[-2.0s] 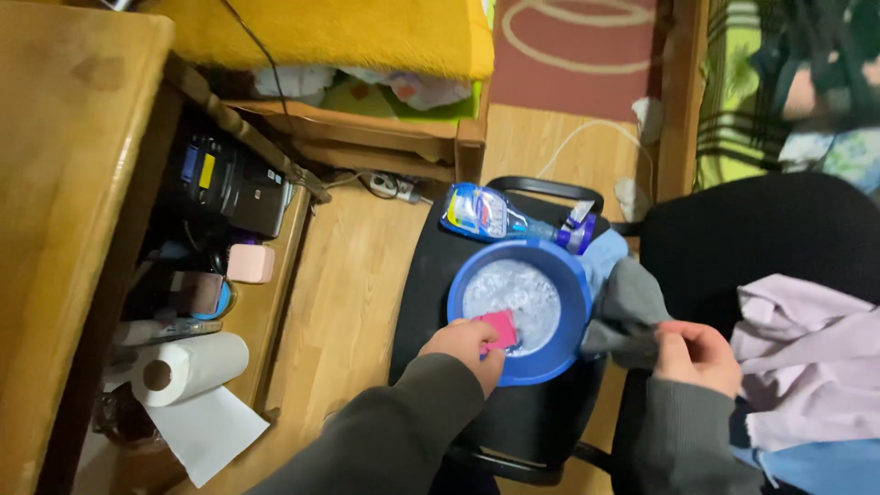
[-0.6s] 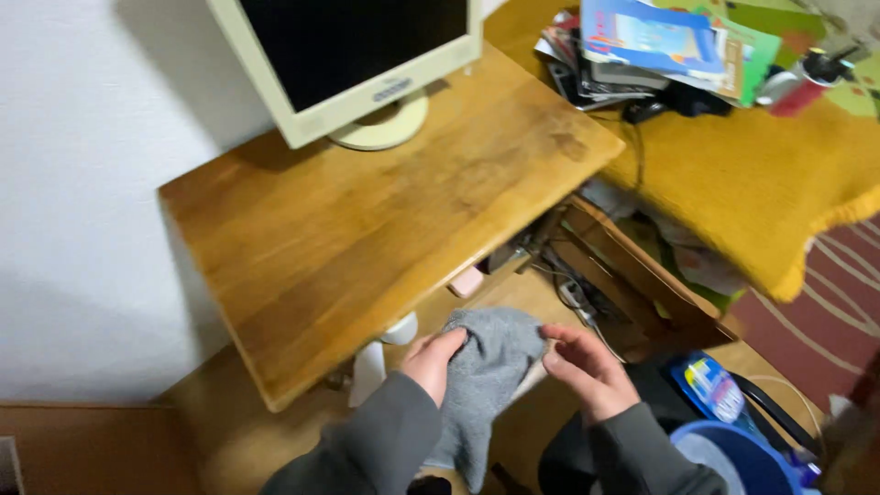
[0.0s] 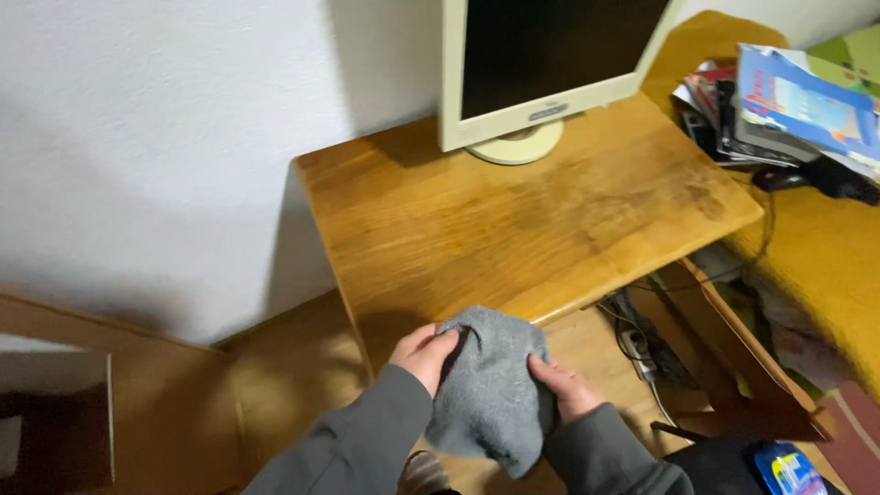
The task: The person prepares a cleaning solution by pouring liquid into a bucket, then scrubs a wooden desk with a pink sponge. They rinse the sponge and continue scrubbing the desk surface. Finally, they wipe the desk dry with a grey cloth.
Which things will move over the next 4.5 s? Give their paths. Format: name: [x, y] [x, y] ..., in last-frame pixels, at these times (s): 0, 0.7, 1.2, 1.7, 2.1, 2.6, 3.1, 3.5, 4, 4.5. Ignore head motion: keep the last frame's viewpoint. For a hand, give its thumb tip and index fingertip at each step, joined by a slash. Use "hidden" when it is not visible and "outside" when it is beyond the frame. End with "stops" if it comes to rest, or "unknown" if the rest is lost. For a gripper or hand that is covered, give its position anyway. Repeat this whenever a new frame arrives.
grey cloth: [491, 388] [492, 324] [461, 309] [444, 306] [445, 306] [446, 335] [429, 298] [409, 259] [389, 212] [371, 178]
left hand: [454, 331]/[458, 329] [476, 294]/[467, 289] [416, 321]/[415, 297] [388, 339]/[400, 331] [445, 342]/[430, 298] [427, 366]/[428, 331] [430, 322]/[409, 280] [404, 277]/[387, 240] [386, 228]/[368, 195] [366, 194]/[351, 162]
right hand: [533, 359]/[515, 365] [504, 314]/[494, 312] [498, 323]/[495, 310] [473, 326]/[457, 289] [461, 330]/[429, 291] [470, 366]/[436, 323] [445, 327]/[417, 286] [423, 285]/[399, 249] [400, 232]/[382, 202] [380, 195]/[360, 168]

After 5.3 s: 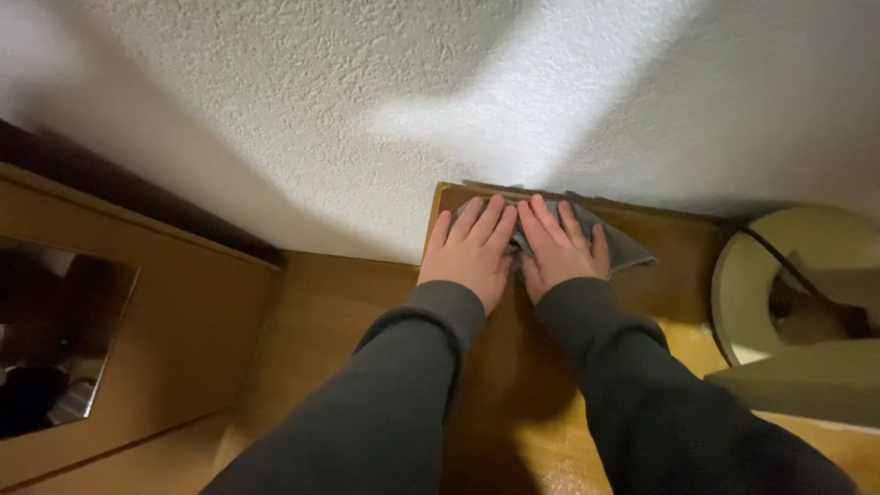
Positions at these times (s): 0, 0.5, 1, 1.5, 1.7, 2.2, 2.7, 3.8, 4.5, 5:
grey cloth: [528, 235] [519, 281] [506, 336] [497, 405] [493, 431] [496, 472] [562, 463] [795, 480] outside outside
left hand: [507, 257]/[512, 208] [498, 308]/[506, 255] [482, 362]/[492, 309] [468, 436]/[479, 376] [463, 468]/[477, 409] outside/[475, 451] outside/[536, 449] outside/[790, 454] outside outside
right hand: [527, 259]/[523, 205] [519, 306]/[519, 248] [504, 361]/[505, 301] [493, 434]/[492, 368] [491, 469]/[491, 397] outside/[482, 443] [581, 485]/[542, 433] outside/[781, 431] outside outside

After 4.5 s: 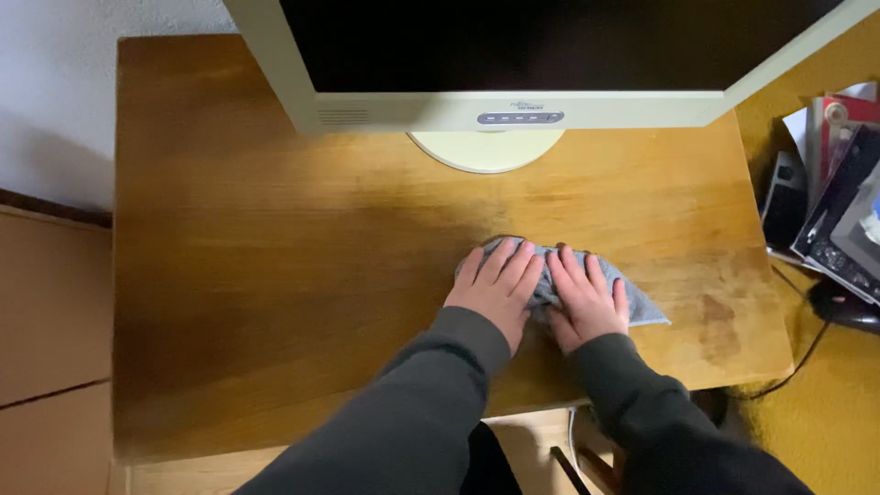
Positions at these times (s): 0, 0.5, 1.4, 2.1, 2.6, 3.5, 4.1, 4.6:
grey cloth: [547, 285] [510, 324] [352, 381] [354, 376] [495, 359] [596, 304] [602, 229] [605, 279]
left hand: [527, 313]/[541, 259] [485, 355]/[500, 303] [332, 424]/[330, 367] [332, 423]/[335, 366] [475, 407]/[482, 345] [589, 344]/[588, 284] [564, 263]/[580, 218] [568, 325]/[574, 291]
right hand: [553, 317]/[551, 255] [501, 362]/[513, 295] [353, 424]/[348, 355] [375, 412]/[348, 366] [508, 393]/[495, 347] [612, 337]/[590, 283] [618, 247]/[598, 198] [632, 314]/[610, 259]

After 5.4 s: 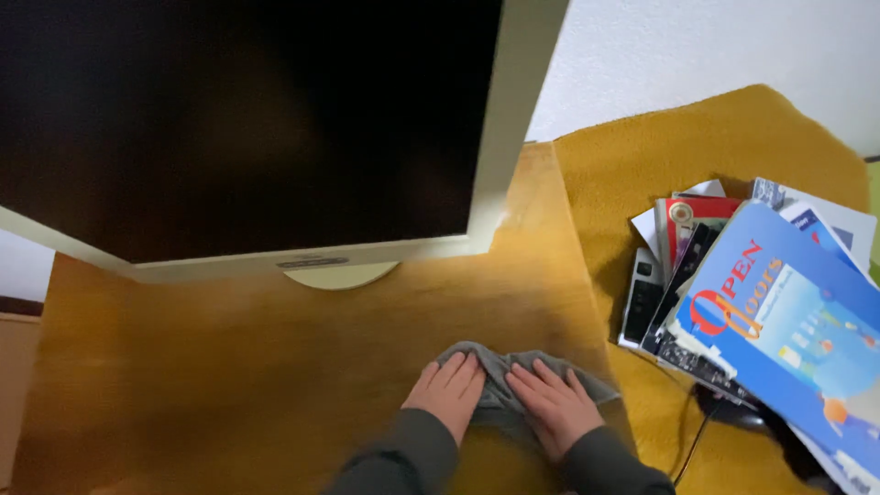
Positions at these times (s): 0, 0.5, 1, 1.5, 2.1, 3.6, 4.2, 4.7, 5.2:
grey cloth: [503, 389] [519, 300] [504, 259] [468, 235] [451, 202] [519, 251] [529, 319] [535, 361] [512, 353]
left hand: [473, 401]/[483, 369] [482, 339]/[496, 286] [478, 306]/[478, 258] [453, 286]/[439, 245] [461, 262]/[437, 216] [505, 285]/[512, 251] [505, 353]/[512, 336] [513, 397]/[517, 356] [473, 386]/[489, 344]
right hand: [528, 418]/[509, 376] [546, 314]/[521, 277] [522, 272]/[504, 237] [491, 227]/[463, 203] [469, 190]/[436, 174] [548, 256]/[523, 232] [555, 338]/[534, 300] [558, 398]/[545, 344] [530, 394]/[530, 336]

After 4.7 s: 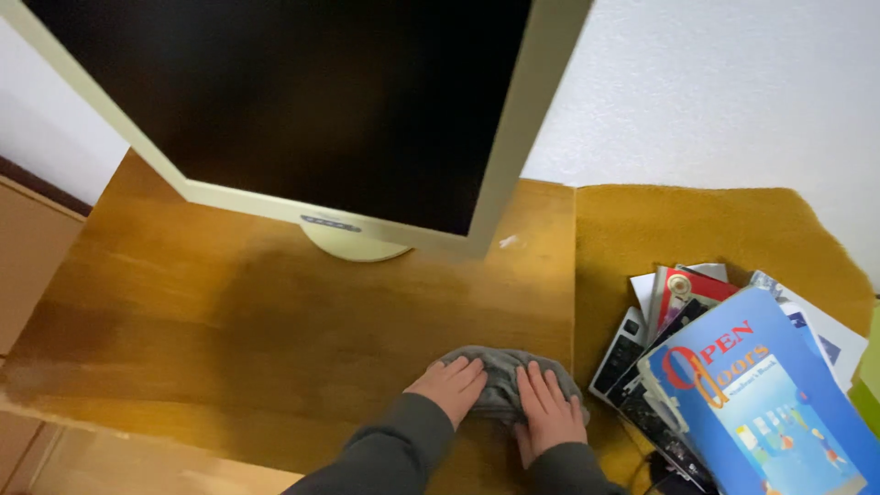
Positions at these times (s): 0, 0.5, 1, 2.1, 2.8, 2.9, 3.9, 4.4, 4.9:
grey cloth: [503, 384] [485, 369] [393, 309] [259, 333] [301, 269] [312, 262] [389, 262] [386, 296] [442, 356]
left hand: [473, 411]/[488, 374] [438, 388]/[465, 353] [351, 318]/[381, 292] [218, 379]/[240, 329] [279, 301]/[289, 279] [280, 287]/[287, 259] [359, 282]/[373, 250] [346, 331]/[371, 297] [402, 400]/[425, 365]
right hand: [515, 426]/[518, 370] [490, 416]/[506, 360] [392, 352]/[412, 303] [289, 358]/[266, 324] [321, 284]/[309, 273] [354, 284]/[327, 258] [420, 284]/[401, 242] [427, 326]/[399, 285] [478, 389]/[452, 342]

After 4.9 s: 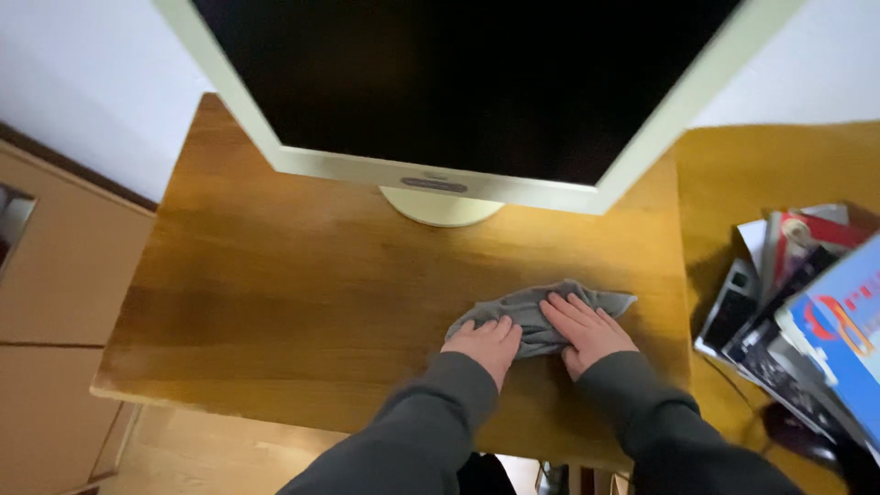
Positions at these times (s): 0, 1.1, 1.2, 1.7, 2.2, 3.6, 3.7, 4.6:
grey cloth: [533, 319] [596, 386] [594, 388] [521, 390] [410, 374] [295, 286] [281, 295] [247, 271]
left hand: [500, 364]/[519, 329] [558, 416]/[588, 374] [559, 405]/[580, 376] [480, 401]/[508, 374] [370, 371]/[393, 356] [256, 311]/[278, 278] [248, 315]/[268, 285] [208, 266]/[238, 247]
right hand: [573, 350]/[541, 304] [613, 437]/[609, 372] [605, 435]/[607, 376] [520, 434]/[539, 380] [406, 416]/[436, 365] [315, 317]/[306, 265] [301, 330]/[287, 278] [268, 318]/[261, 257]

